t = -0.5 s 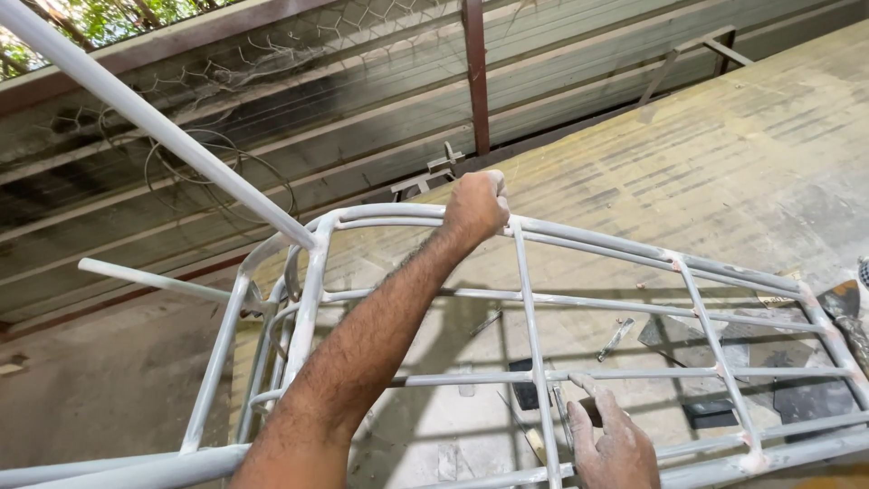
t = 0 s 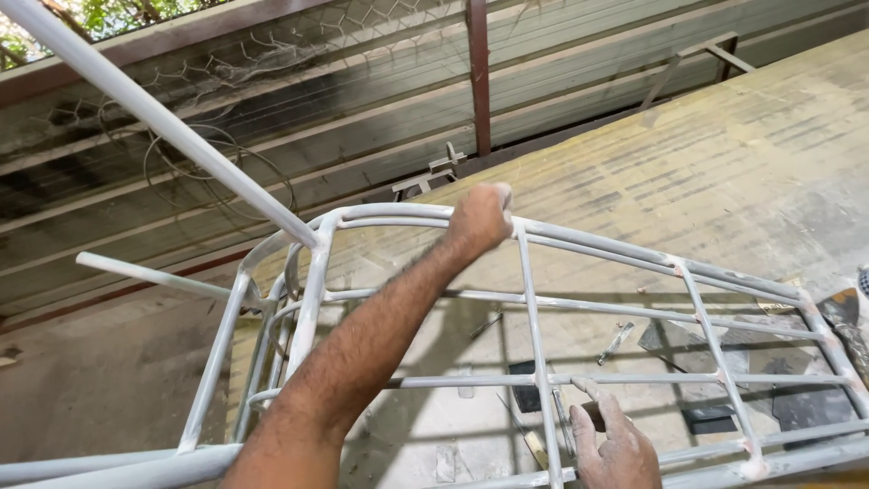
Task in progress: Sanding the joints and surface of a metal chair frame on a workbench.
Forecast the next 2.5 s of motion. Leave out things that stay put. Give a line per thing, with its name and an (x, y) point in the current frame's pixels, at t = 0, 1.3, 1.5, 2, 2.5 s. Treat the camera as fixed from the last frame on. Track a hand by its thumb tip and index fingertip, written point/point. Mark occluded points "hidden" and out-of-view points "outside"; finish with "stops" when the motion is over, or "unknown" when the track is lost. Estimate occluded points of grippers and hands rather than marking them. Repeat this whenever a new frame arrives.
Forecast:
small piece of sandpaper: (509, 204) (511, 204) (506, 205) (514, 210) (542, 329)
left hand: (502, 215)/(503, 214) (503, 214)/(507, 213) (510, 217)/(511, 215) (508, 192)/(511, 194) (538, 316)/(536, 319)
right hand: (576, 413)/(582, 382) (578, 410)/(583, 377) (580, 409)/(585, 380) (607, 367)/(606, 348) (550, 348)/(557, 323)

